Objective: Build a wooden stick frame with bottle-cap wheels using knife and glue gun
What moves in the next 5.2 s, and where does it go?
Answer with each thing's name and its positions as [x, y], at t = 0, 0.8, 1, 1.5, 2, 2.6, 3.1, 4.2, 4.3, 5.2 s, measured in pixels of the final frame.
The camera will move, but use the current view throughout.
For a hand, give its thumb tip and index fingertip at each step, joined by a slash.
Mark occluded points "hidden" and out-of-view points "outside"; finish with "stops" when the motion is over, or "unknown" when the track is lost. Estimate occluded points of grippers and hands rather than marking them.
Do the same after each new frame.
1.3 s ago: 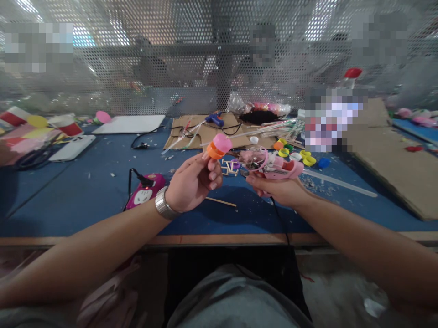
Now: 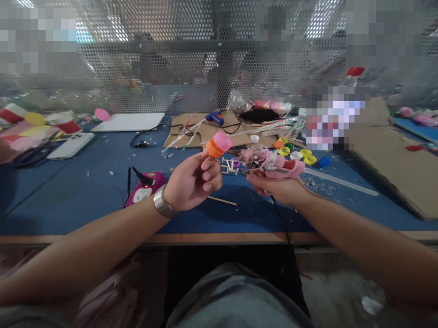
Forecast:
orange and pink bottle-cap wheel: [219, 144] [220, 145] [221, 145] [220, 145] [219, 144] [220, 145] [219, 144] [239, 169] stops
left hand: [212, 149]/[202, 170] [210, 152]/[202, 171] [210, 153]/[203, 172] [209, 153]/[205, 171] [209, 154]/[206, 170] [210, 152]/[207, 168] [212, 154]/[204, 171] [239, 168]/[225, 185] [239, 168]/[226, 186] [236, 172]/[229, 187]
right hand: [240, 177]/[256, 185] [242, 177]/[255, 187] [242, 176]/[255, 187] [242, 175]/[255, 186] [243, 176]/[257, 189] [243, 177]/[257, 190] [243, 176]/[257, 189] [248, 169]/[248, 166] [245, 171]/[246, 166] [239, 177]/[244, 170]

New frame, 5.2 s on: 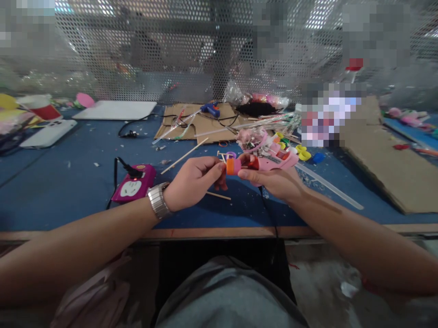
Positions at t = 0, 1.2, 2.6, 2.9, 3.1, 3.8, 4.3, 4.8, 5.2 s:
left hand: [231, 166]/[223, 182] [236, 170]/[226, 178] [234, 178]/[230, 166] [234, 177]/[231, 165] [235, 176]/[233, 162] [232, 171]/[235, 151] [231, 171]/[238, 154] [231, 174]/[236, 155] [236, 178]/[235, 154]

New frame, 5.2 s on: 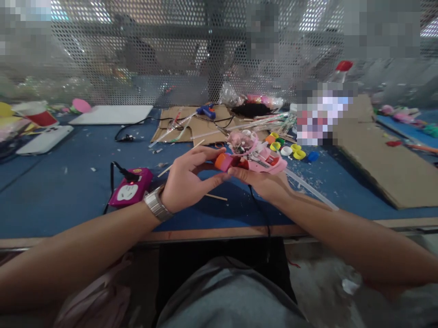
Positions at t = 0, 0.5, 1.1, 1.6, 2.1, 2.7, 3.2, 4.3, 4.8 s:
orange and pink bottle-cap wheel: [223, 162] [215, 153] [194, 137] [209, 146] [217, 150] [219, 153] [219, 153] [223, 159] [222, 157]
pink hot glue gun: [257, 155] [269, 146] [261, 140] [295, 163] [315, 176] [312, 179] [321, 186] [321, 181] [321, 181]
red utility knife: hidden hidden [261, 176] [261, 176] [261, 176] [261, 176] [261, 176] [262, 177] [284, 174]
left hand: [231, 179]/[229, 155] [217, 164]/[213, 149] [196, 141]/[192, 133] [211, 148]/[207, 142] [217, 156]/[213, 148] [218, 159]/[215, 150] [220, 159]/[217, 151] [223, 164]/[219, 156] [222, 164]/[217, 155]
right hand: [223, 170]/[233, 162] [242, 151]/[242, 162] [253, 130]/[252, 140] unknown

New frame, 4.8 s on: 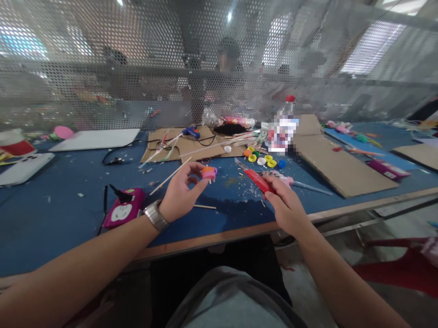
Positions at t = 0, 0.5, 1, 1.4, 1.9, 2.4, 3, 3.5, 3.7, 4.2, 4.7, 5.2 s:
orange and pink bottle-cap wheel: [209, 172] [209, 175] [208, 178] [207, 179] [207, 178] [208, 180] [210, 182] [209, 172] [209, 172] [210, 172] [206, 173] [194, 164]
red utility knife: [257, 180] [257, 180] [234, 199] [232, 201] [232, 200] [248, 184] [229, 167] [221, 149] [223, 149] [225, 153] [221, 159] [221, 170]
left hand: [209, 178]/[205, 170] [212, 182]/[207, 171] [212, 183]/[207, 172] [213, 186]/[208, 174] [214, 188]/[210, 174] [214, 189]/[213, 171] [216, 192]/[206, 180] [209, 178]/[199, 168] [207, 175]/[197, 164] [211, 179]/[204, 168] [212, 184]/[205, 168] [202, 170]/[192, 159]
right hand: [265, 191]/[257, 182] [257, 190]/[249, 183] [238, 212]/[231, 197] [236, 214]/[229, 197] [235, 215]/[230, 197] [254, 192]/[245, 188] [211, 185]/[217, 179] [210, 174]/[217, 164] [212, 173]/[218, 164] [212, 175]/[219, 166] [205, 179]/[213, 170] [218, 175]/[219, 172]

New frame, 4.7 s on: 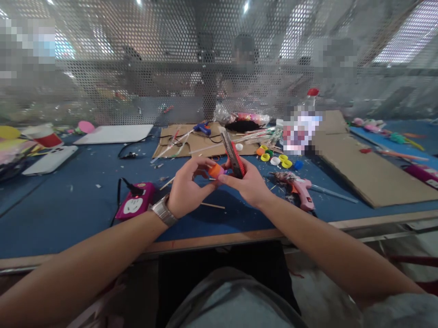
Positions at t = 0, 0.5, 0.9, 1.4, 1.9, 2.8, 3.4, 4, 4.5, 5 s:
orange and pink bottle-cap wheel: [216, 171] [204, 161] [200, 156] [198, 155] [197, 154] [205, 161] [212, 167] [226, 191] [225, 189] [223, 187]
red utility knife: [233, 157] [233, 169] [229, 172] [229, 171] [236, 165] [239, 175] [238, 172] [236, 163] [235, 166] [235, 161]
left hand: [222, 182]/[215, 166] [212, 167]/[203, 156] [207, 164]/[199, 153] [205, 163]/[198, 151] [202, 162]/[194, 151] [206, 164]/[204, 156] [212, 171]/[211, 163] [228, 195]/[226, 188] [226, 192]/[226, 187] [225, 190]/[223, 183]
right hand: [215, 177]/[224, 168] [229, 174]/[230, 170] [224, 180]/[226, 171] [226, 178]/[229, 172] [230, 171]/[235, 165] [234, 161]/[231, 178] [232, 165]/[232, 167] [235, 161]/[237, 161] [251, 148]/[249, 151] [258, 136]/[255, 143]

